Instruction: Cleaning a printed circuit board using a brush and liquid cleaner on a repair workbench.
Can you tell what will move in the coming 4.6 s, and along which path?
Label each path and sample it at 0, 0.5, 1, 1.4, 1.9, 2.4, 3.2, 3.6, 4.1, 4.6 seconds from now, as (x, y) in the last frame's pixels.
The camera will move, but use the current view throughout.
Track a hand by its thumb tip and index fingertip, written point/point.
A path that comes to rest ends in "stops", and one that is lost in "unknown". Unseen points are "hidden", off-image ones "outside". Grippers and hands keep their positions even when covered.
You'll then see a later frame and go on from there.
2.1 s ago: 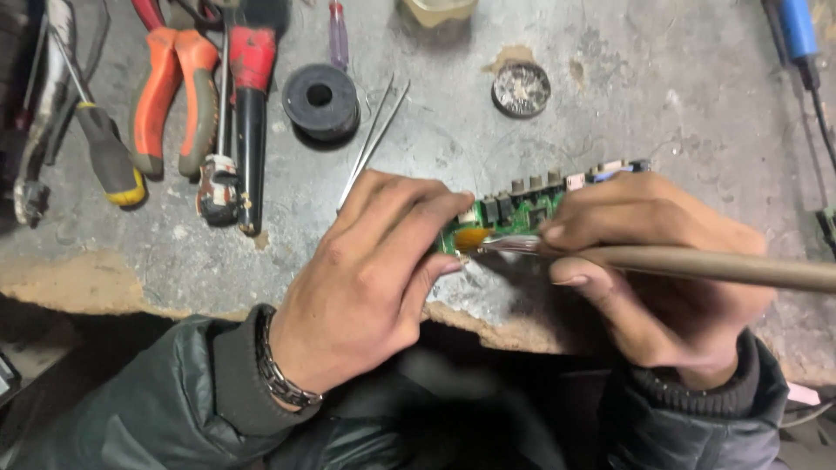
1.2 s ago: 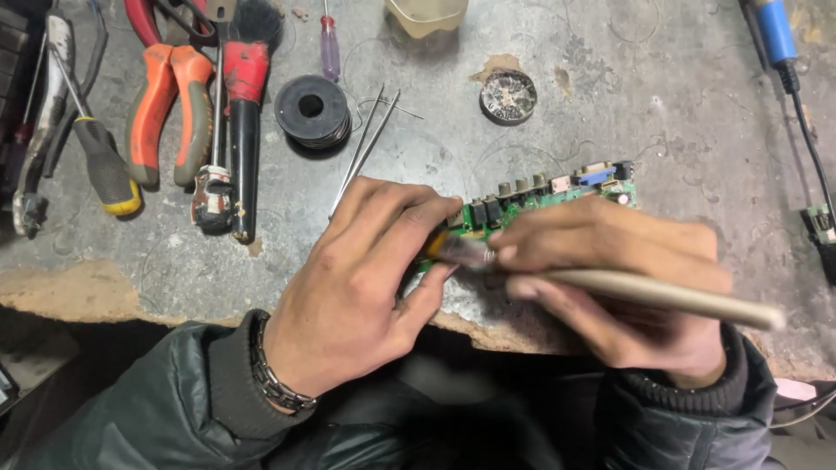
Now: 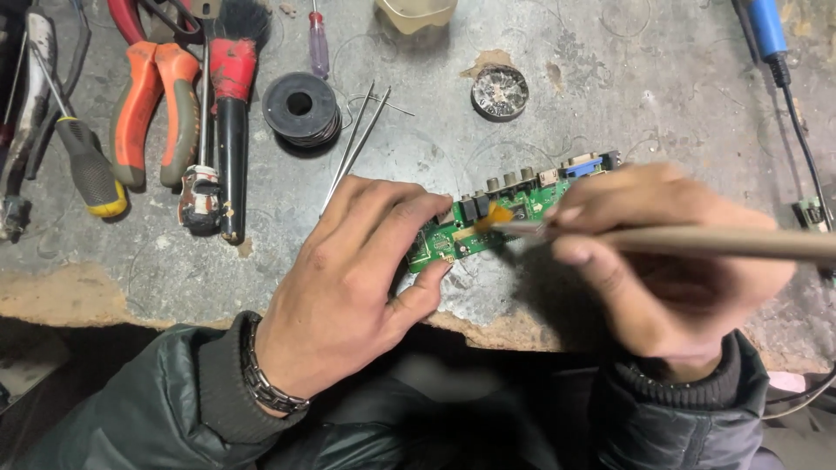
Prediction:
long-handled paintbrush with orange bristles: (666, 240) (700, 222) (692, 181) (679, 189) (665, 235) (656, 249) (697, 248) (639, 293) (680, 245) (683, 194)
right hand: (574, 237)/(593, 232) (609, 199)/(620, 202) (675, 195)/(711, 188) (632, 185)/(705, 165) (590, 234)/(625, 184) (557, 252)/(598, 206) (624, 204)/(708, 222) (546, 292)/(539, 248) (625, 300)/(649, 307) (642, 187)/(643, 187)

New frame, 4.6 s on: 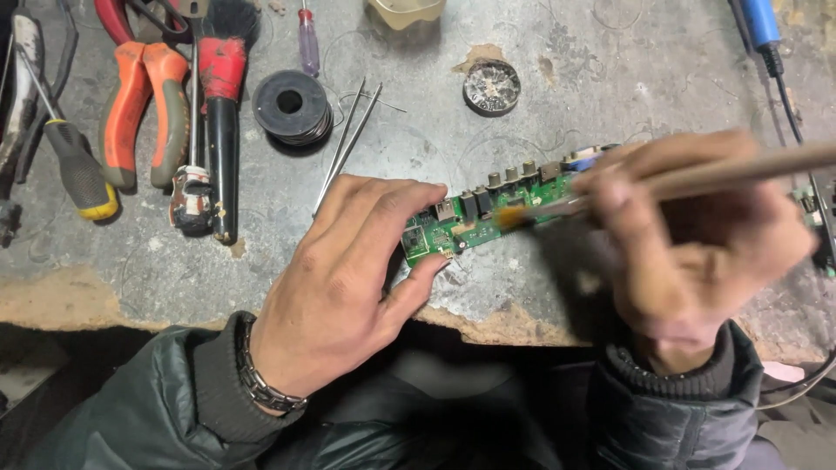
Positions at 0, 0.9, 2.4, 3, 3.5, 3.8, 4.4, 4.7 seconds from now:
long-handled paintbrush with orange bristles: (673, 185) (657, 230) (734, 190) (709, 201) (748, 162) (772, 193) (787, 190) (776, 223)
green printed circuit board: (509, 206) (490, 201) (464, 233) stops
left hand: (446, 253)/(435, 190) (450, 267)/(437, 183) (459, 266)/(436, 190) (455, 263)/(433, 191) (454, 264)/(434, 194) (457, 264)/(436, 195) (458, 268)/(435, 195) (451, 268)/(431, 196)
right hand: (632, 179)/(633, 179) (546, 234)/(567, 203) (702, 171)/(744, 160) (603, 206)/(640, 189) (668, 155)/(680, 154) (740, 165)/(782, 171) (765, 172)/(793, 177) (717, 208)/(722, 212)

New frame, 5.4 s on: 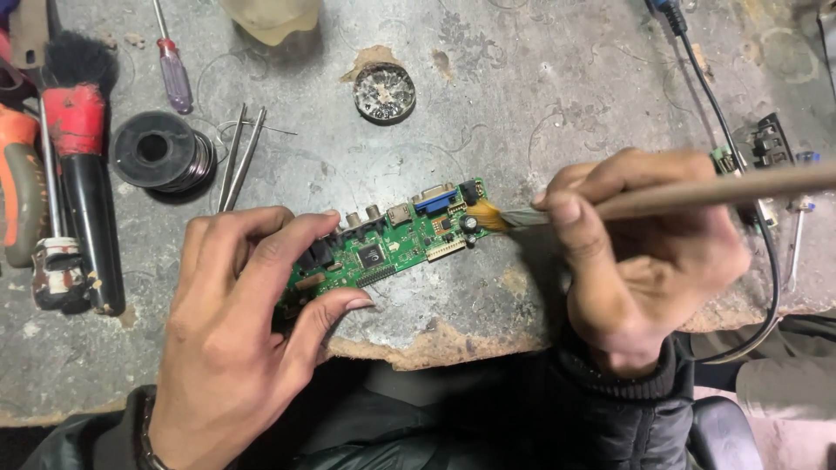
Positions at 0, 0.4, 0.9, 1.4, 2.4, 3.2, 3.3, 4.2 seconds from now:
long-handled paintbrush with orange bristles: (653, 201) (657, 198) (674, 198) (632, 240) (604, 213) (617, 234) (601, 240) (568, 253)
left hand: (358, 293)/(324, 221) (361, 292)/(328, 220) (344, 283)/(325, 214) (340, 279)/(327, 211) (345, 277)/(330, 212) (343, 278)/(331, 211) (343, 278)/(331, 210) (350, 281)/(333, 212)
right hand: (571, 193)/(590, 199) (579, 181)/(599, 193) (615, 176)/(656, 182) (593, 225)/(629, 221) (557, 200)/(584, 186) (617, 219)/(637, 210) (550, 229)/(579, 213) (487, 260)/(516, 230)

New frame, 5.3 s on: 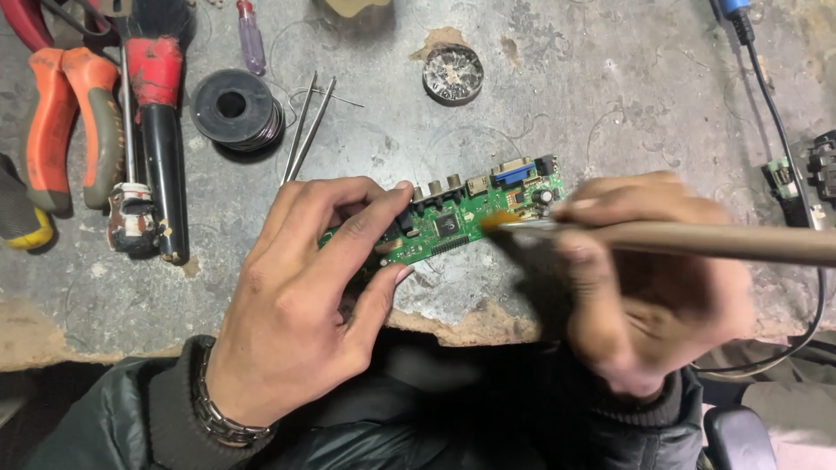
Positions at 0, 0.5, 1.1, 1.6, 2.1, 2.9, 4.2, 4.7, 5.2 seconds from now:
long-handled paintbrush with orange bristles: (666, 238) (683, 231) (642, 245) (647, 233) (665, 237) (613, 234) (607, 240) (610, 224) (607, 243)
green printed circuit board: (441, 225) (447, 223) (464, 215) (468, 213) (465, 213) (468, 209) (478, 214) stops
left hand: (403, 258)/(401, 192) (371, 275)/(397, 186) (408, 268)/(397, 189) (408, 269)/(398, 194) (400, 262)/(402, 194) (398, 259)/(393, 188) (400, 262)/(401, 188) stops
right hand: (572, 236)/(602, 213) (639, 209)/(672, 205) (541, 245)/(568, 222) (592, 250)/(603, 221) (553, 209)/(587, 195) (486, 239)/(510, 230) (551, 237)/(577, 222) (539, 217)/(561, 209) (492, 262)/(544, 226)

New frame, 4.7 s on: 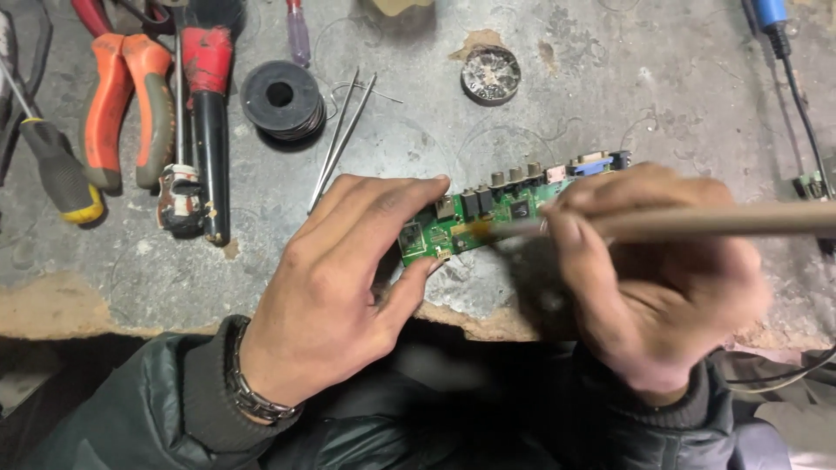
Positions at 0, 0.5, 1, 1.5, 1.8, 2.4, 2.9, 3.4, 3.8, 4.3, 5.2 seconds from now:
long-handled paintbrush with orange bristles: (647, 225) (643, 243) (653, 289) (670, 240) (691, 201) (678, 231) (699, 221) (675, 238) (639, 273) (646, 277) (662, 283)
left hand: (436, 252)/(439, 183) (438, 250)/(440, 184) (438, 249)/(440, 188) (440, 250)/(440, 191) (445, 262)/(441, 186) (432, 252)/(445, 196) (437, 254)/(450, 196) (434, 255)/(439, 174) (439, 256)/(435, 174) (436, 255)/(437, 180) (438, 257)/(440, 185)
right hand: (573, 215)/(597, 208) (524, 258)/(581, 224) (531, 269)/(526, 282) (579, 225)/(628, 218) (690, 198)/(724, 190) (606, 221)/(632, 202) (680, 193)/(721, 200) (623, 219)/(646, 215) (549, 248)/(592, 191) (574, 268)/(611, 185) (605, 269)/(644, 238)

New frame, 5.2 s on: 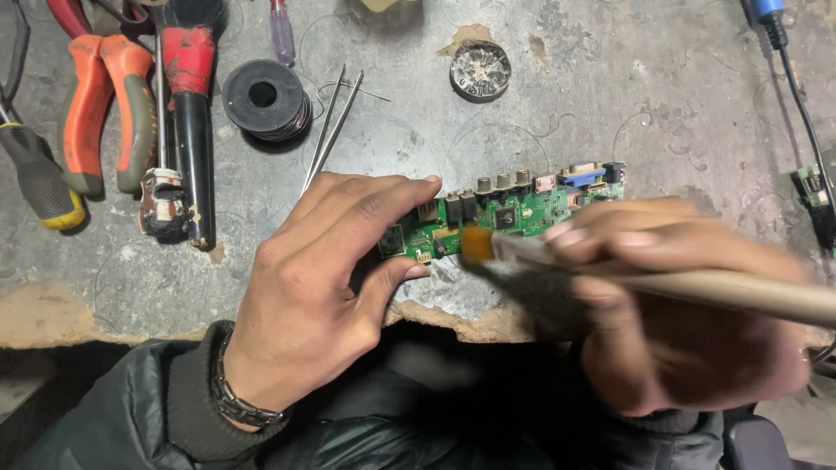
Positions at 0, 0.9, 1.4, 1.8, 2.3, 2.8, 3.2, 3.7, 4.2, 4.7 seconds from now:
long-handled paintbrush with orange bristles: (653, 282) (649, 298) (563, 337) (544, 348) (638, 314) (624, 325) (662, 298) (673, 238) (654, 279) (671, 259)
left hand: (426, 259)/(427, 185) (432, 260)/(429, 187) (430, 255)/(428, 186) (430, 255)/(428, 187) (431, 257)/(429, 189) (432, 257)/(423, 184) (433, 254)/(427, 186) (423, 258)/(430, 188) (409, 246)/(439, 194) (408, 242)/(439, 192)
right hand: (595, 268)/(635, 237) (548, 288)/(556, 265) (532, 318)/(515, 260) (507, 313)/(501, 279) (591, 320)/(627, 280) (554, 324)/(574, 278) (609, 299)/(640, 268) (666, 236)/(717, 223) (569, 273)/(576, 237) (614, 242)/(647, 228)

